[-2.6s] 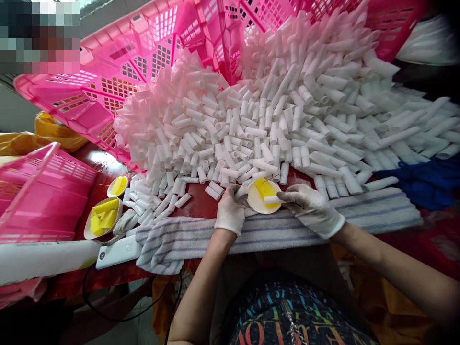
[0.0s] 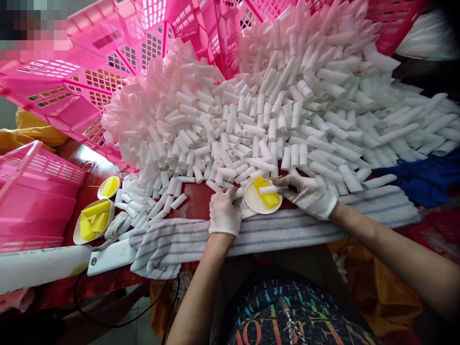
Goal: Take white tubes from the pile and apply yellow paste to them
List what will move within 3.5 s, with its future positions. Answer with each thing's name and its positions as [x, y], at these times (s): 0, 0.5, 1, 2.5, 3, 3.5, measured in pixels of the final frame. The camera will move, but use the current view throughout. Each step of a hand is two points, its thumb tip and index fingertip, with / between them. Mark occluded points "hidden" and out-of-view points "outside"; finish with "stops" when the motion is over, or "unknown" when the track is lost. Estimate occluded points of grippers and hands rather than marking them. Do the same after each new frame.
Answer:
white tube: [272, 190] [275, 195] [277, 202] hidden hidden hidden
white tube: [237, 194] [232, 195] [236, 202] [331, 239] hidden hidden
left hand: [239, 198]/[238, 189] [239, 199]/[233, 185] [242, 203]/[235, 197] [321, 225]/[320, 230] [211, 190]/[220, 182] [219, 192]/[217, 186]
right hand: [276, 188]/[274, 185] [278, 196]/[272, 188] [279, 204]/[275, 198] unknown

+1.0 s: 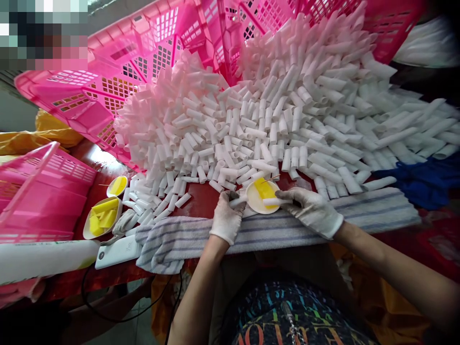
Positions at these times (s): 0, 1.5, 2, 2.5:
white tube: [238, 201] [328, 236] hidden hidden
left hand: [244, 202]/[237, 196] [318, 222]/[318, 227] [214, 189]/[222, 182] [221, 192]/[220, 186]

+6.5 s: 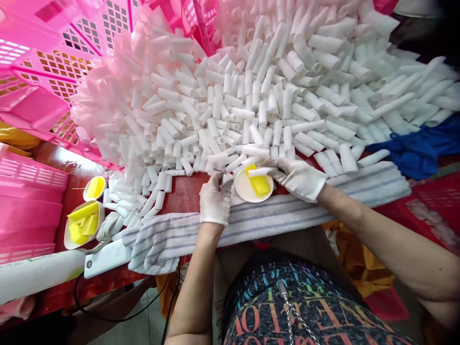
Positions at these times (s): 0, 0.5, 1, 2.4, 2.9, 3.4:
white tube: [260, 172] [262, 182] [266, 186] [319, 215] hidden hidden
white tube: [226, 179] [227, 188] [224, 188] [304, 213] hidden hidden
left hand: [230, 181]/[225, 174] [232, 191]/[228, 183] [227, 191]/[225, 181] [294, 191]/[297, 216] [214, 182]/[220, 171] [219, 184]/[217, 175]
right hand: [265, 175]/[259, 170] [267, 183]/[261, 177] [270, 189]/[265, 179] [320, 197]/[318, 210] unknown

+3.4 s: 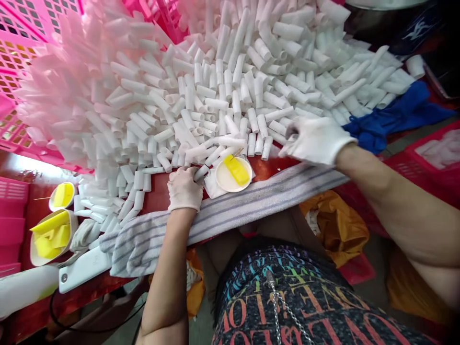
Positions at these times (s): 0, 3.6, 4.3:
left hand: [199, 178]/[197, 169] [246, 196]/[218, 163] [245, 195]/[221, 164]
right hand: [282, 142]/[286, 143] [250, 141]/[254, 143] [238, 148]/[241, 155]

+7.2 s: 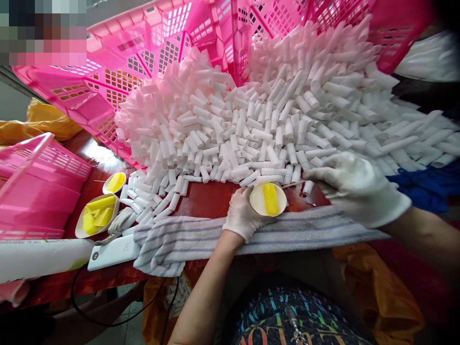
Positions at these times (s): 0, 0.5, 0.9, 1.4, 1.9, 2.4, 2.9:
white tube: [308, 186] [308, 186] [313, 186] [277, 195] [281, 203] [280, 209] [293, 197]
white tube: hidden hidden hidden hidden [229, 192] [241, 202] [264, 205]
left hand: [278, 219]/[257, 187] [262, 208]/[248, 183] [240, 174]/[243, 168] [243, 176]/[245, 169] [233, 187]/[229, 179] [251, 205]/[235, 202] [275, 207]/[261, 199]
right hand: [317, 181]/[305, 180] [302, 168]/[287, 165] [311, 185]/[300, 178] [283, 194]/[281, 192] [285, 206]/[279, 192] [286, 211]/[281, 207] [302, 189]/[297, 189]

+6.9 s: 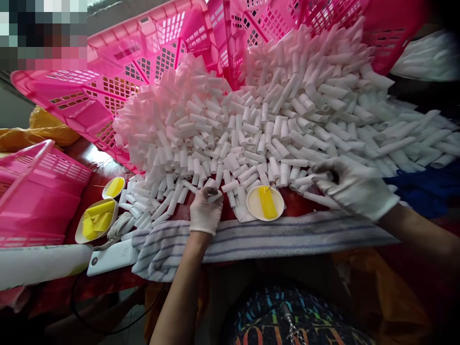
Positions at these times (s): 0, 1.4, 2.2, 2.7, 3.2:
white tube: hidden [277, 218] [313, 237] hidden hidden
white tube: [214, 196] [244, 209] [299, 236] [352, 250] hidden
left hand: [221, 195]/[216, 191] [253, 213]/[247, 203] [300, 216]/[295, 240] [360, 245]/[353, 260] [229, 191]/[231, 183]

